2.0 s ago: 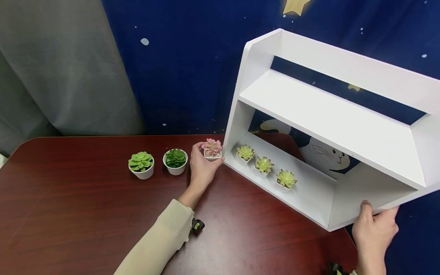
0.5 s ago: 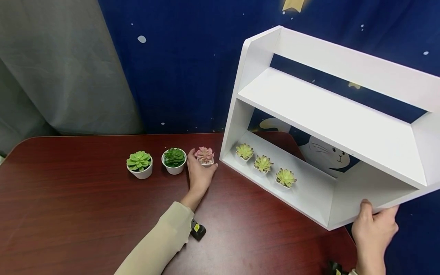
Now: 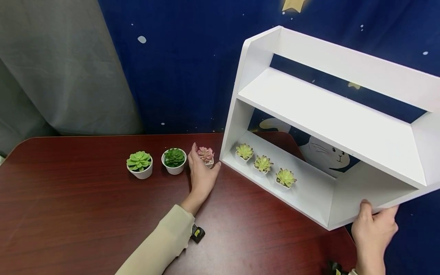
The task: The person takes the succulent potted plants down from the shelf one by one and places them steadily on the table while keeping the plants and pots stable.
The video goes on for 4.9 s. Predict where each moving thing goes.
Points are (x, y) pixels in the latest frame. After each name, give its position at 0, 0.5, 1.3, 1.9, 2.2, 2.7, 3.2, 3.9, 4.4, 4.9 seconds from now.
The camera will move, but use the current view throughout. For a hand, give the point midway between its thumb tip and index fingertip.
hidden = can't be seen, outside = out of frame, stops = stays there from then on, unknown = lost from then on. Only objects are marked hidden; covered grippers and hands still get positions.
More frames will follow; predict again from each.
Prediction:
yellow-green succulent in square white pot: (244, 152) (244, 152) (244, 152) (244, 152) (244, 153) (244, 152) (243, 153) (243, 158) (232, 167) (209, 171)
left hand: (203, 153) (217, 154) (234, 162) (236, 157) (238, 155) (239, 154) (240, 156) (240, 161) (230, 171) (207, 176)

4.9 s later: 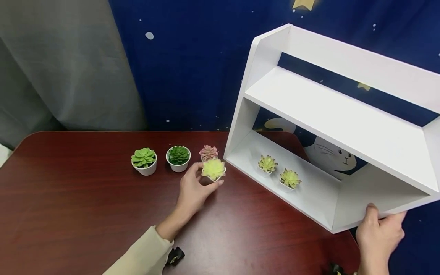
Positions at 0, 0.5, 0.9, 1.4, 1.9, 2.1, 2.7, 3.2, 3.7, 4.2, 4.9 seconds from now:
yellow-green succulent in square white pot: (214, 170) (191, 173) (175, 174) (155, 180) (145, 184) stops
left hand: (211, 175) (190, 176) (174, 179) (153, 182) (144, 186) (141, 187) (141, 185) (140, 184) (138, 181) (175, 184) (222, 181)

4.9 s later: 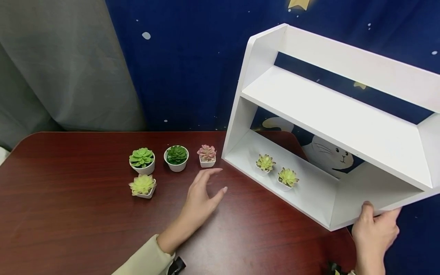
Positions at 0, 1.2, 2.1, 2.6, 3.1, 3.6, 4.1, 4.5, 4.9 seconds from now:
yellow-green succulent in square white pot: (265, 163) (265, 163) (265, 163) (265, 163) (265, 164) (262, 164) (257, 164) (250, 166) (241, 167)
left hand: (220, 180) (248, 171) (255, 167) (260, 166) (260, 165) (260, 165) (254, 164) (247, 167) (239, 168)

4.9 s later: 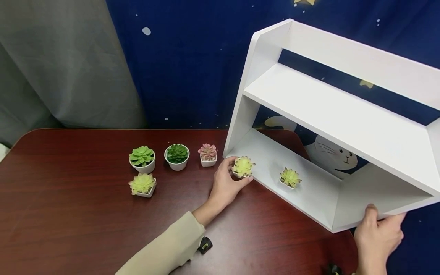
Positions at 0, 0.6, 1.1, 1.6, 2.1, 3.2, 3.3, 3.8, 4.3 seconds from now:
yellow-green succulent in square white pot: (243, 167) (221, 175) (197, 178) (184, 184) (181, 184) stops
left hand: (240, 168) (219, 175) (196, 178) (184, 184) (178, 184) (187, 184) (195, 186) (239, 194) (261, 182)

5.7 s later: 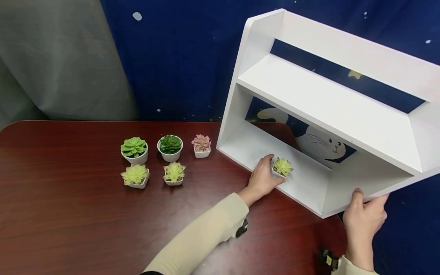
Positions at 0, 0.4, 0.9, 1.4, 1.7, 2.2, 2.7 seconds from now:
yellow-green succulent in square white pot: (281, 168) (282, 168) (273, 166) (252, 161) (240, 163) (219, 164) (212, 167)
left hand: (277, 167) (279, 168) (269, 166) (249, 162) (238, 164) (216, 166) (208, 169)

